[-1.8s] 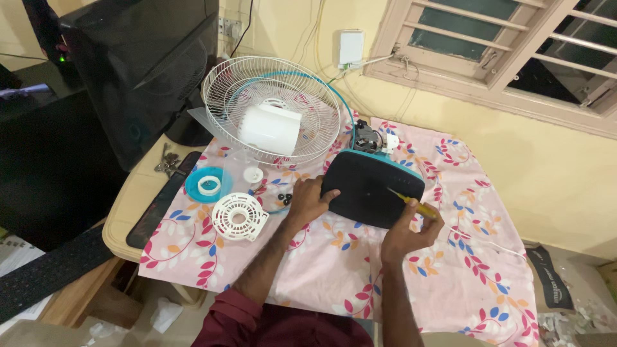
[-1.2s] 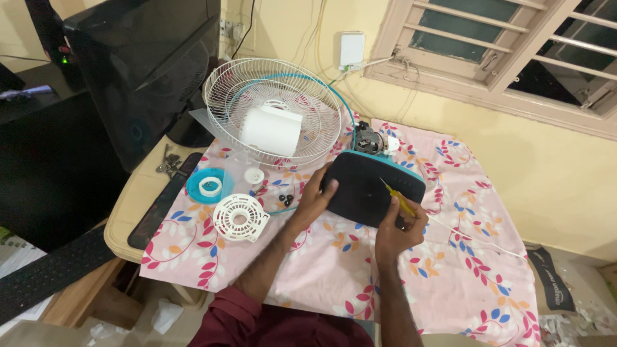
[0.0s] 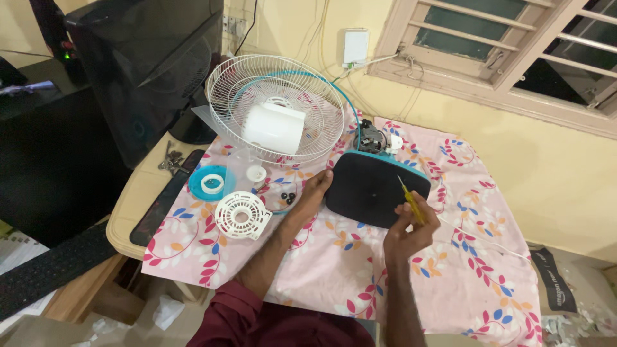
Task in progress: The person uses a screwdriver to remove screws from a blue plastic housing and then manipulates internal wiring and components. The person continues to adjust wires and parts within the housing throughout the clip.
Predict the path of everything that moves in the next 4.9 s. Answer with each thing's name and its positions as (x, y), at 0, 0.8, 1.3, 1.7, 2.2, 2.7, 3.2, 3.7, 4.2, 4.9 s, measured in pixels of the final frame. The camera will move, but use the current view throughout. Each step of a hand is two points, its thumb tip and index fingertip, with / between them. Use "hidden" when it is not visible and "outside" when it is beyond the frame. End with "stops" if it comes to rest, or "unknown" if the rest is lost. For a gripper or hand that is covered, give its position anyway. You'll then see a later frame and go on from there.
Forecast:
yellow-handled screwdriver: (411, 200) (452, 210) (445, 204) (449, 207) (447, 210) (432, 204) (436, 205) (428, 208) (434, 219) (418, 210)
black plastic base cover: (377, 191) (374, 190) (379, 194) (376, 188) (375, 189) (378, 193) (379, 198) (377, 192) (377, 194) (363, 206)
blue plastic fan housing: (384, 173) (382, 174) (386, 175) (382, 172) (383, 173) (385, 175) (385, 175) (384, 174) (383, 174) (377, 188)
left hand: (331, 172)/(339, 182) (327, 171)/(340, 174) (343, 180)/(331, 166) (350, 192)/(337, 166) (350, 192)/(336, 168) (350, 194)/(336, 169) (351, 196)/(334, 166) (347, 191)/(334, 168) (348, 192)/(330, 163) (302, 176)/(315, 190)
right hand: (409, 204)/(421, 202) (458, 211)/(481, 211) (455, 204)/(467, 195) (458, 201)/(469, 189) (452, 206)/(475, 201) (443, 195)/(441, 186) (445, 196)/(443, 189) (422, 209)/(417, 211) (417, 212)/(419, 212) (414, 217)/(405, 229)

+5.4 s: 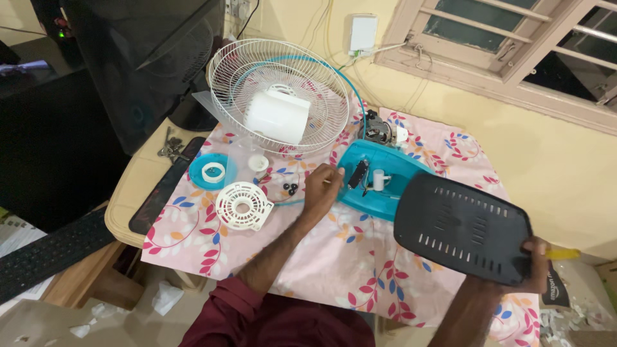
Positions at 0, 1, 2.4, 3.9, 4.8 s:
yellow-handled screwdriver: (557, 254) (465, 196) (398, 199) (401, 195) (393, 195)
black plastic base cover: (463, 228) (447, 181) (453, 187) stops
left hand: (343, 170)/(339, 183) (345, 174)/(341, 183) (347, 187)/(352, 172) (378, 186)/(381, 173) (385, 182)/(388, 172)
right hand: (543, 250)/(526, 247) (449, 190)/(451, 191) (408, 196)/(407, 197) (400, 194)/(396, 197) (393, 193)/(388, 199)

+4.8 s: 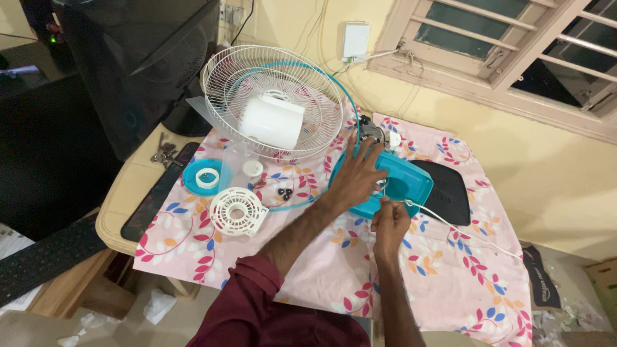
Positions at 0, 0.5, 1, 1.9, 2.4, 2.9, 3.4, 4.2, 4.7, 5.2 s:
right hand: (386, 198)/(381, 205) (383, 195)/(383, 198) (388, 197)/(390, 203) (390, 197)/(391, 194) (382, 197)/(376, 197) (387, 202)/(386, 193) (383, 197)/(379, 194) (388, 197)/(382, 196) (387, 198)/(376, 198) (390, 202)/(390, 192)

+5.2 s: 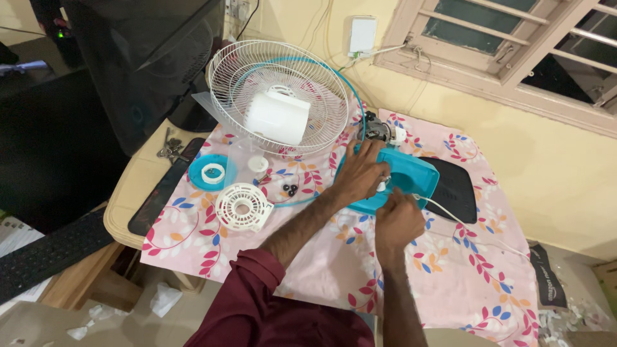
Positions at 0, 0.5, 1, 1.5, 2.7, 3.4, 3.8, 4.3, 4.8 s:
right hand: (395, 198)/(395, 188) (395, 195)/(400, 192) (391, 195)/(392, 189) (391, 204)/(390, 196) (396, 188)/(398, 182) (399, 196)/(402, 198) (399, 195)/(400, 191) (394, 211)/(389, 194) (397, 203)/(395, 187)

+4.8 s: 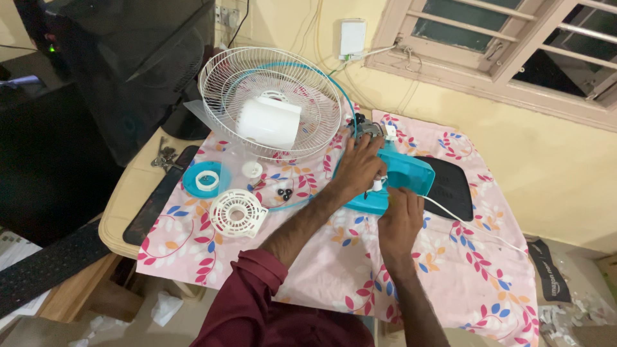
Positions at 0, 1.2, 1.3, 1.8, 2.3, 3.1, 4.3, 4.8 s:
right hand: (393, 204)/(390, 188) (393, 191)/(398, 183) (392, 194)/(393, 187) (394, 191)/(398, 183) (397, 192)/(402, 186) (396, 204)/(400, 195) (394, 188)/(397, 183) (386, 190)/(385, 188)

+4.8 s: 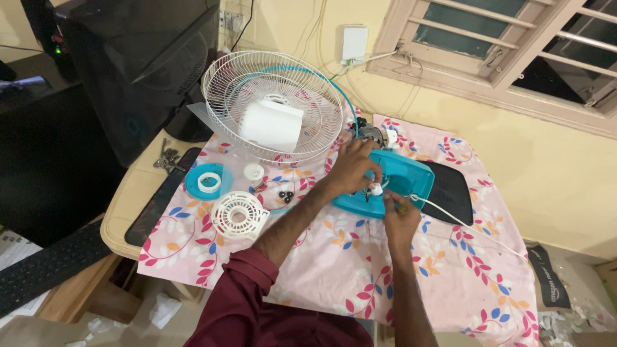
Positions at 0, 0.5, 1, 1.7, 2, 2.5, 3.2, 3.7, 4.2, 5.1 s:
yellow-handled screwdriver: (397, 205) (398, 201) (392, 203) (413, 207) (414, 208) (413, 208) (406, 207) (405, 214) (403, 220) (363, 222)
small white capacitor with wires: (376, 189) (379, 184) (382, 185) (393, 189) (392, 191) (396, 191) (393, 190) (394, 192) (395, 198) (395, 198)
left hand: (372, 188)/(377, 183) (377, 180)/(375, 177) (384, 181)/(386, 177) (373, 200)/(379, 182) (369, 200)/(376, 187) (369, 194)/(365, 191) (360, 186)/(368, 185) (357, 179)/(367, 178) (361, 184)/(370, 183) (314, 192)/(312, 194)
right hand: (387, 194)/(386, 192) (392, 190)/(384, 190) (379, 193)/(375, 190) (403, 194)/(394, 192) (401, 196)/(392, 193) (401, 194)/(392, 193) (395, 194)/(390, 192) (398, 194)/(398, 193) (379, 207)/(380, 201) (348, 217)/(353, 215)

